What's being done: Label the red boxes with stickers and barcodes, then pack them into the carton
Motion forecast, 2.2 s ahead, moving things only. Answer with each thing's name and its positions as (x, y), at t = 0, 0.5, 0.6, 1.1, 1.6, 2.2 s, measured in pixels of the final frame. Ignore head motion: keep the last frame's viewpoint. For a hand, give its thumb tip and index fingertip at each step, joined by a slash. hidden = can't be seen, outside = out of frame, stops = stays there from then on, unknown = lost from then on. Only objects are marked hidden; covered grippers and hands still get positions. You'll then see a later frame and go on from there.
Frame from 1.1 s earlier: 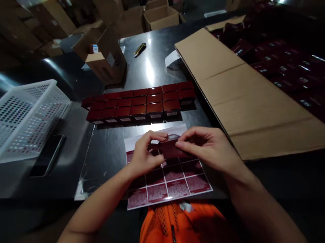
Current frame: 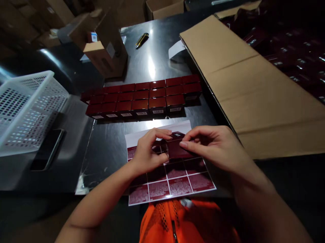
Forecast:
small red box: (172, 143) (172, 143) (171, 143) (173, 143) (170, 139) (190, 100)
left hand: (169, 152)/(169, 140) (169, 152)/(170, 140) (170, 152)/(170, 140) (169, 151)/(170, 140) (172, 150)/(160, 130) (170, 143)/(169, 131)
right hand: (181, 143)/(182, 145) (181, 142)/(183, 144) (181, 142)/(183, 144) (180, 141)/(185, 120) (180, 154)/(175, 125) (202, 107)/(197, 91)

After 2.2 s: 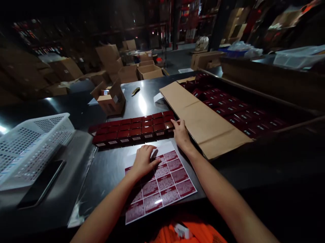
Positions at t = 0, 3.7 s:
sheet of red stickers: (157, 181) (164, 174)
left hand: (160, 159)/(158, 150) (296, 85)/(279, 81)

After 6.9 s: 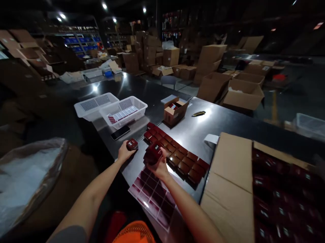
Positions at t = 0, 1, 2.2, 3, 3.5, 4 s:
sheet of red stickers: (156, 196) (156, 196) (154, 188) (155, 188) (153, 191) (153, 191)
stack of red boxes: (153, 155) (141, 145) stops
red sticker: hidden hidden hidden hidden (159, 157) (171, 178)
left hand: (135, 150)/(129, 142) (127, 145)/(121, 135) (141, 174)/(148, 166) (144, 174)/(149, 160) (141, 167)/(140, 155) (138, 149)/(135, 132)
right hand: (147, 160)/(153, 148) (140, 162)/(151, 149) (148, 172)/(151, 166) (147, 173)/(148, 169) (155, 170)/(161, 163) (158, 179)/(174, 181)

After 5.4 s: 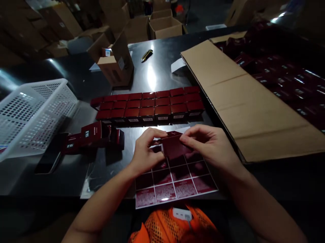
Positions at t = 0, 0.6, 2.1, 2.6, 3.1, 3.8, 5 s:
small red box: (169, 142) (167, 141) (151, 123) (150, 125) (152, 125) (151, 122) (167, 133)
red sticker: (174, 148) (172, 145) (150, 121) (149, 120) (151, 121) (151, 119) hidden
red sticker: hidden hidden (156, 151) (156, 151) (156, 150) (171, 129) (194, 110)
left hand: (167, 150)/(166, 138) (168, 148)/(166, 138) (157, 134)/(142, 125) (154, 126)/(145, 124) (156, 128)/(146, 125) (157, 128)/(146, 121) (170, 146)/(158, 130)
right hand: (180, 136)/(183, 139) (178, 135)/(181, 136) (160, 147)/(165, 125) (161, 153)/(159, 146) (161, 152)/(158, 145) (174, 149)/(178, 130) (203, 121)/(206, 117)

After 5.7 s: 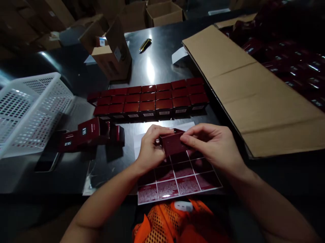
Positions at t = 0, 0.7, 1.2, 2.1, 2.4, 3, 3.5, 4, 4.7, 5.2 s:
small red box: (170, 140) (170, 139) (171, 139) (164, 134) (169, 136) (171, 134) (201, 120) (202, 114) stops
red sticker: (173, 144) (173, 144) (174, 143) (163, 132) hidden hidden hidden hidden hidden hidden
left hand: (178, 145)/(174, 134) (176, 144)/(173, 133) (177, 144)/(174, 133) (172, 145)/(166, 126) (163, 141)/(167, 120) (177, 142)/(166, 124) (171, 138)/(168, 124) (162, 134)/(160, 128) (122, 133)/(105, 113) (142, 152)/(133, 130)
right hand: (179, 136)/(185, 138) (179, 135)/(183, 137) (179, 135)/(182, 137) (187, 140)/(192, 107) (180, 142)/(173, 127) (182, 140)/(179, 124) (207, 128)/(200, 112) (207, 116)/(201, 109) (177, 153)/(169, 135) (184, 152)/(179, 138)

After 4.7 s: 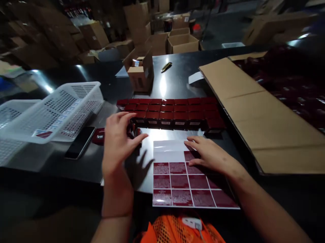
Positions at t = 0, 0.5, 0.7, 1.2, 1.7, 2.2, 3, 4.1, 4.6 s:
sheet of red stickers: (188, 174) (187, 177) (187, 176) (189, 174) (187, 181) (180, 183) stops
small red box: (122, 129) (122, 129) (122, 129) (122, 129) (122, 129) (123, 132) (200, 141) (190, 145) (190, 146)
red sticker: (191, 156) (191, 156) (191, 156) (191, 156) (194, 128) (216, 110) (251, 94) (195, 150) (195, 150)
left hand: (148, 133)/(138, 116) (161, 152)/(157, 132) (184, 165)/(179, 145) (183, 164)/(178, 143) (180, 170)/(179, 153) (123, 139)/(119, 125) (193, 151)/(192, 131) (187, 154)/(192, 140) (189, 154)/(192, 141)
right hand: (188, 161)/(182, 143) (196, 161)/(192, 147) (194, 158)/(192, 148) (195, 158)/(193, 154) (207, 131)/(204, 130) (214, 136)/(225, 119) (206, 149)/(243, 111) (200, 144)/(202, 147) (200, 143)/(201, 146)

